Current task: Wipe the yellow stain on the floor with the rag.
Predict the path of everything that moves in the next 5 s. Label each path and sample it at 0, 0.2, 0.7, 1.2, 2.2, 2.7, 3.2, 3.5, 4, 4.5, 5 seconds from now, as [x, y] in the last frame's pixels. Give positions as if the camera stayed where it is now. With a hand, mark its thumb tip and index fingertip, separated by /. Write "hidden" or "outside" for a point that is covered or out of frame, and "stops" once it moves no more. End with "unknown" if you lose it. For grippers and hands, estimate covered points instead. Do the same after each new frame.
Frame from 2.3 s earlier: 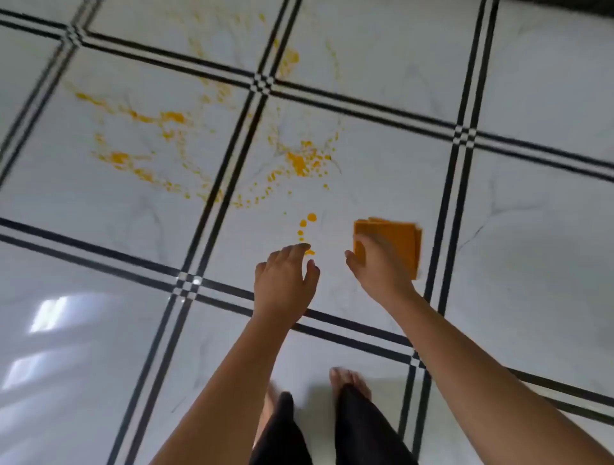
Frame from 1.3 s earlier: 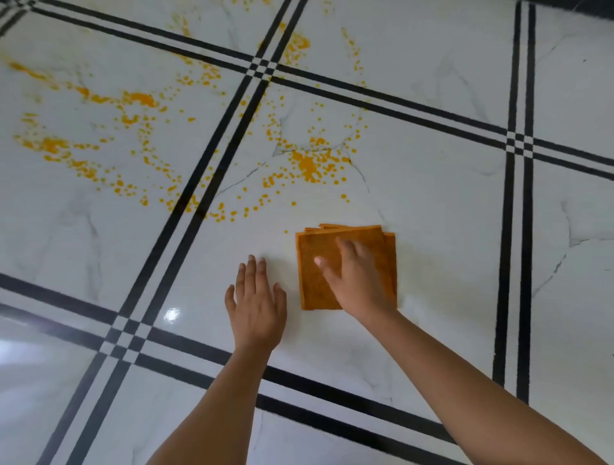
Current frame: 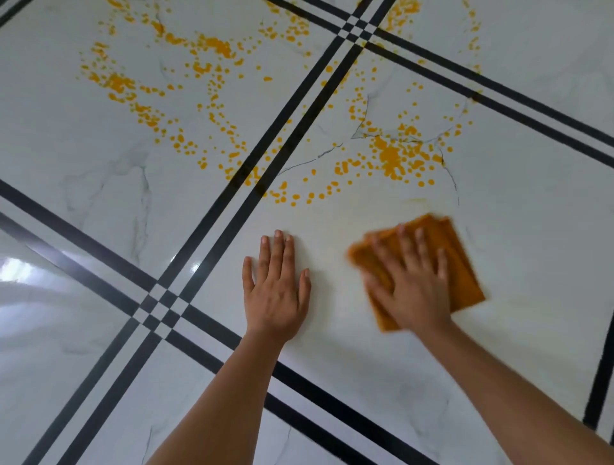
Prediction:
folded orange rag: [417, 271] [385, 255] [459, 212] [400, 196] [353, 187] [344, 183] [345, 183] [342, 178] [361, 151] [380, 153] [408, 131]
left hand: [303, 270]/[284, 231] [315, 267]/[297, 227] [351, 247]/[328, 213] [337, 225]/[312, 192] [289, 229]/[256, 196] [287, 230]/[252, 195] [318, 193]/[300, 194] [386, 155]/[345, 132] [401, 152]/[404, 115] [424, 156]/[420, 119] [453, 135]/[450, 99]
right hand: [367, 274]/[375, 237] [340, 254]/[351, 217] [413, 207]/[434, 179] [363, 206]/[366, 172] [322, 206]/[317, 170] [300, 188]/[312, 154] [392, 178]/[392, 170] [399, 156]/[406, 140] [439, 164]/[454, 150] [442, 167]/[455, 151] [487, 145]/[507, 128]

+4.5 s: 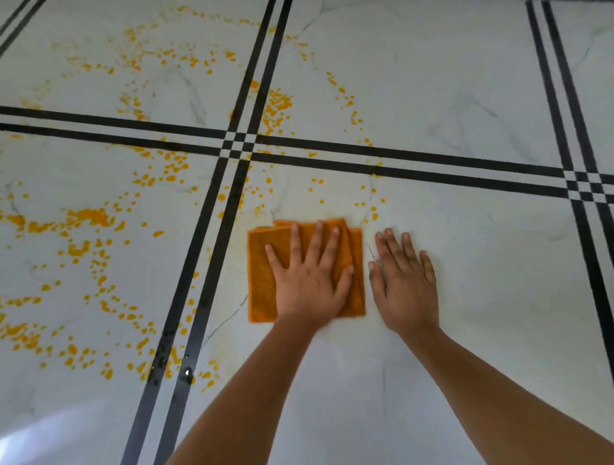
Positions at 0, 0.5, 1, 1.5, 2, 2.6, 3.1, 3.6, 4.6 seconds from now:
folded orange rag: [306, 271] [326, 231] [345, 210] [355, 221] [322, 241] [268, 263] [276, 319] [207, 349] [164, 355]
left hand: [351, 261]/[332, 220] [372, 223]/[353, 187] [389, 202]/[370, 166] [398, 212]/[376, 177] [364, 227]/[344, 192] [319, 248]/[286, 216] [329, 311]/[305, 269] [256, 327]/[227, 292] [107, 409]/[84, 385]
right hand: [374, 263]/[381, 234] [407, 222]/[420, 194] [418, 199]/[425, 172] [415, 200]/[425, 171] [393, 216]/[393, 186] [346, 250]/[342, 218] [335, 260]/[332, 226] [292, 295]/[287, 259] [133, 385]/[128, 341]

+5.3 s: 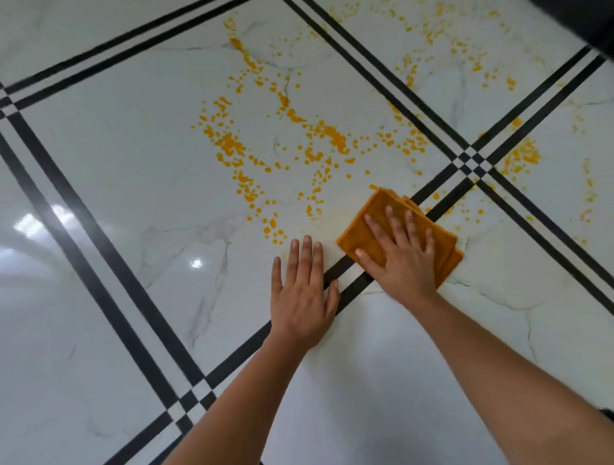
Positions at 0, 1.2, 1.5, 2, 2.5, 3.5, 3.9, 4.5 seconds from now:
folded orange rag: [399, 242] [518, 198] [537, 167] [592, 186] [601, 214] [607, 151] [600, 136] [591, 129]
left hand: [331, 279]/[313, 250] [471, 219]/[436, 198] [512, 197]/[469, 176] [535, 205]/[508, 179] [532, 242]/[510, 216] [547, 179]/[530, 151] [547, 165]/[521, 140] [531, 138]/[512, 115]
right hand: [358, 249]/[370, 213] [506, 229]/[478, 208] [516, 188]/[498, 163] [573, 212]/[550, 188] [564, 227]/[562, 198] [571, 156]/[572, 132] [566, 136]/[569, 114] [587, 98]/[565, 106]

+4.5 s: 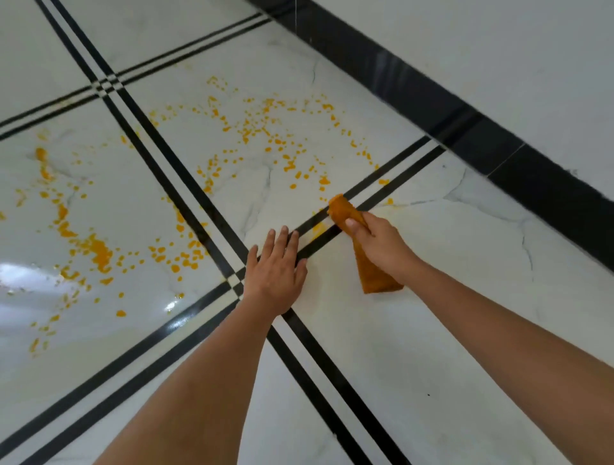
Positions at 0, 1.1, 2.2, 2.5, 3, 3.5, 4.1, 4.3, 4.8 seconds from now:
folded orange rag: [366, 246] [349, 207] [333, 158] [338, 137] [334, 177] [343, 178] [307, 153] [320, 177] [320, 181]
left hand: [304, 254]/[293, 225] [284, 194]/[268, 174] [288, 199]/[266, 183] [289, 198]/[266, 181] [289, 199]/[267, 183] [288, 199]/[266, 182] [281, 198]/[256, 182] [274, 208]/[250, 190] [280, 229]/[259, 208]
right hand: [349, 215]/[345, 218] [323, 196]/[345, 176] [306, 165]/[304, 143] [309, 144]/[309, 123] [307, 185]/[300, 163] [320, 196]/[308, 173] [280, 161]/[276, 141] [294, 190]/[284, 170] [290, 187]/[291, 165]

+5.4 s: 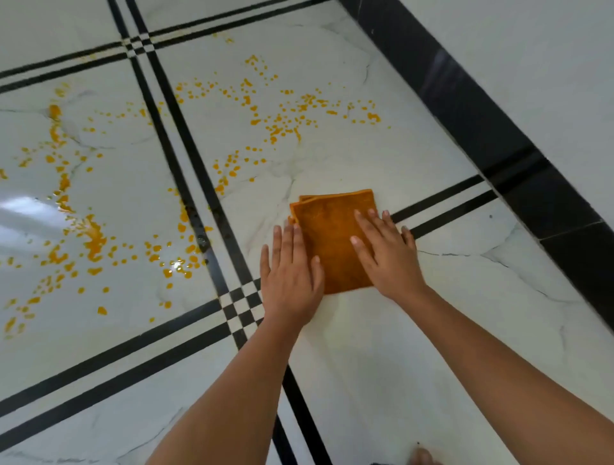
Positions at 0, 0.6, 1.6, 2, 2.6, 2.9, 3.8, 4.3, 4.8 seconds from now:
folded orange rag: [338, 241] [353, 241] [360, 239] [373, 231] [400, 219] [372, 232] [250, 254] [249, 261] [212, 289]
left hand: [317, 255]/[294, 220] [385, 240]/[366, 202] [393, 243]/[388, 207] [410, 235]/[401, 199] [437, 229]/[433, 195] [407, 237]/[402, 203] [280, 246]/[268, 213] [199, 271]/[213, 241] [107, 326]/[97, 296]
right hand: [354, 236]/[357, 209] [407, 235]/[412, 209] [413, 234]/[412, 212] [444, 229]/[456, 206] [458, 242]/[470, 219] [436, 250]/[445, 224] [314, 233]/[325, 204] [239, 262]/[234, 226] [166, 303]/[183, 261]

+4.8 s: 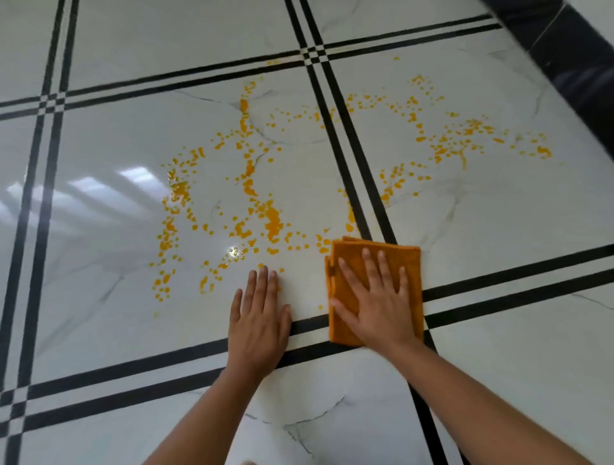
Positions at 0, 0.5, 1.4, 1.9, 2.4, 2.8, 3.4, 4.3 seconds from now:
folded orange rag: [375, 292] [377, 270] [288, 271] [254, 230] [184, 271] [173, 282] [136, 261] [246, 220]
left hand: [282, 305]/[269, 275] [270, 310]/[256, 280] [210, 298]/[191, 274] [149, 303]/[132, 287] [120, 338]/[99, 320] [121, 342]/[99, 321] [120, 342]/[101, 323] [193, 263]/[177, 244]
right hand: [334, 295]/[344, 260] [340, 265]/[356, 230] [260, 286]/[250, 253] [222, 241]/[225, 212] [165, 298]/[143, 276] [162, 316]/[132, 298] [112, 285]/[99, 255] [222, 234]/[218, 205]

